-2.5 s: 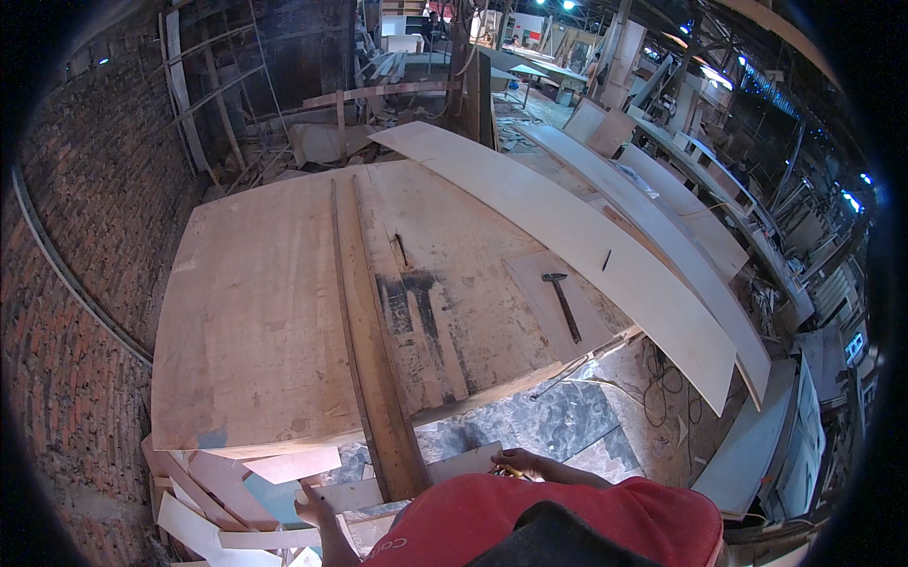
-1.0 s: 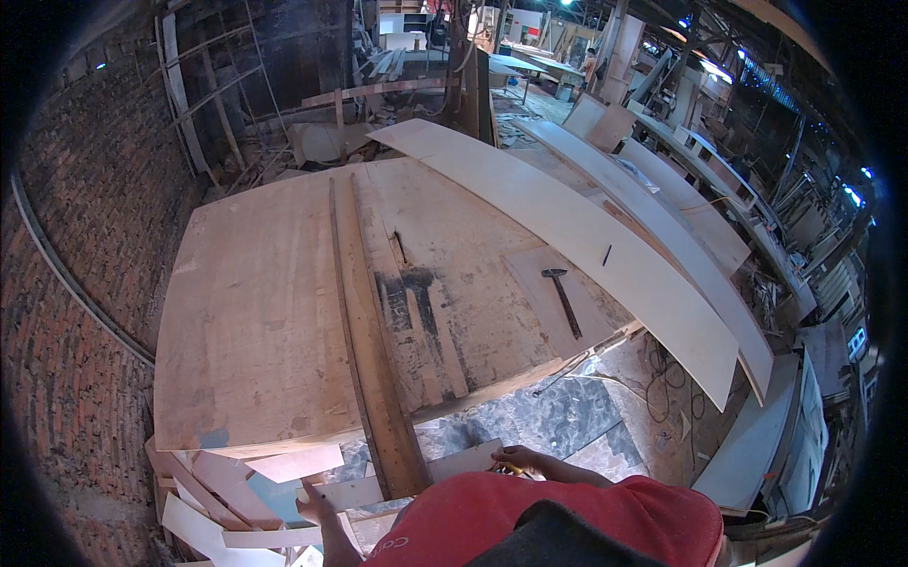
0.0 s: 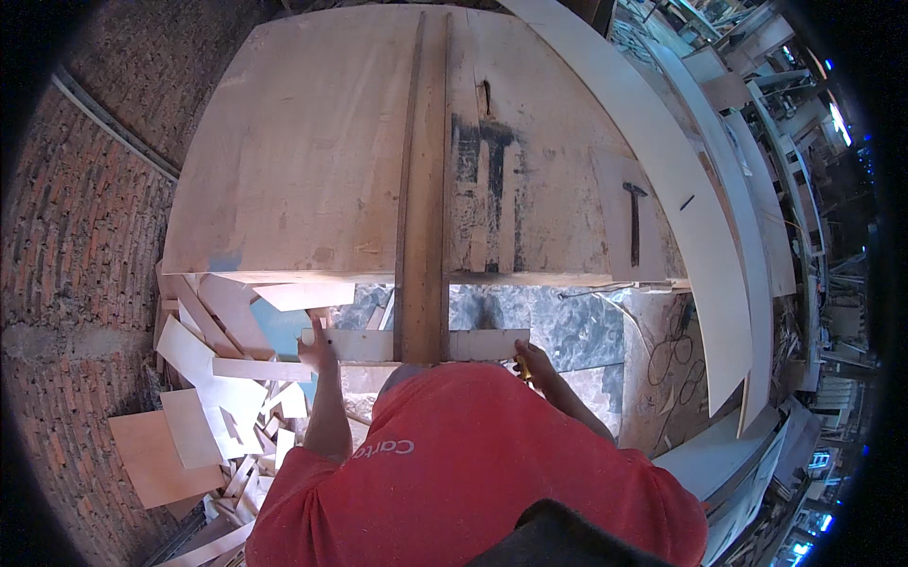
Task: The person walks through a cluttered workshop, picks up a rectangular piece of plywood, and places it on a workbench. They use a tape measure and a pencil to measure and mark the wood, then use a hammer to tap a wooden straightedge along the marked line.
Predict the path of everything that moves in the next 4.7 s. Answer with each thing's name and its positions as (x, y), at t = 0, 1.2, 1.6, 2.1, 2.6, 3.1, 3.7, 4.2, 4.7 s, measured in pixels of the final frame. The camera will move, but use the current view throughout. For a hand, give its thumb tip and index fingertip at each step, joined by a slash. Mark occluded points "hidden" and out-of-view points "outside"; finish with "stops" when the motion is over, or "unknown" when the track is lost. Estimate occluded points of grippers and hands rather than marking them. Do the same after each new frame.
large wooden T-square: (423, 234) (419, 202) (445, 186) (437, 191) (406, 195) (342, 223) (318, 249) (317, 257) (313, 276)
yellow tape measure: (522, 370) (570, 303) (587, 225) stops
wooden-handled hammer: (634, 220) (634, 220) (634, 220) (635, 233) (601, 258) (509, 187) (405, 113) (384, 102) (379, 111)
left hand: (315, 320)/(301, 328) (338, 310)/(314, 310) (476, 323)/(447, 277) (450, 308)/(448, 276) (412, 305)/(380, 285) (297, 319)/(299, 309) (326, 388)/(326, 390) (330, 383)/(327, 389) (332, 381)/(331, 387)
right hand: (519, 341)/(513, 351) (556, 311)/(553, 302) (575, 234)/(579, 217) (629, 252)/(631, 252) (587, 284)/(590, 283) (511, 221)/(517, 220) (424, 136)/(412, 113) (398, 117)/(386, 100) (394, 126)/(381, 113)

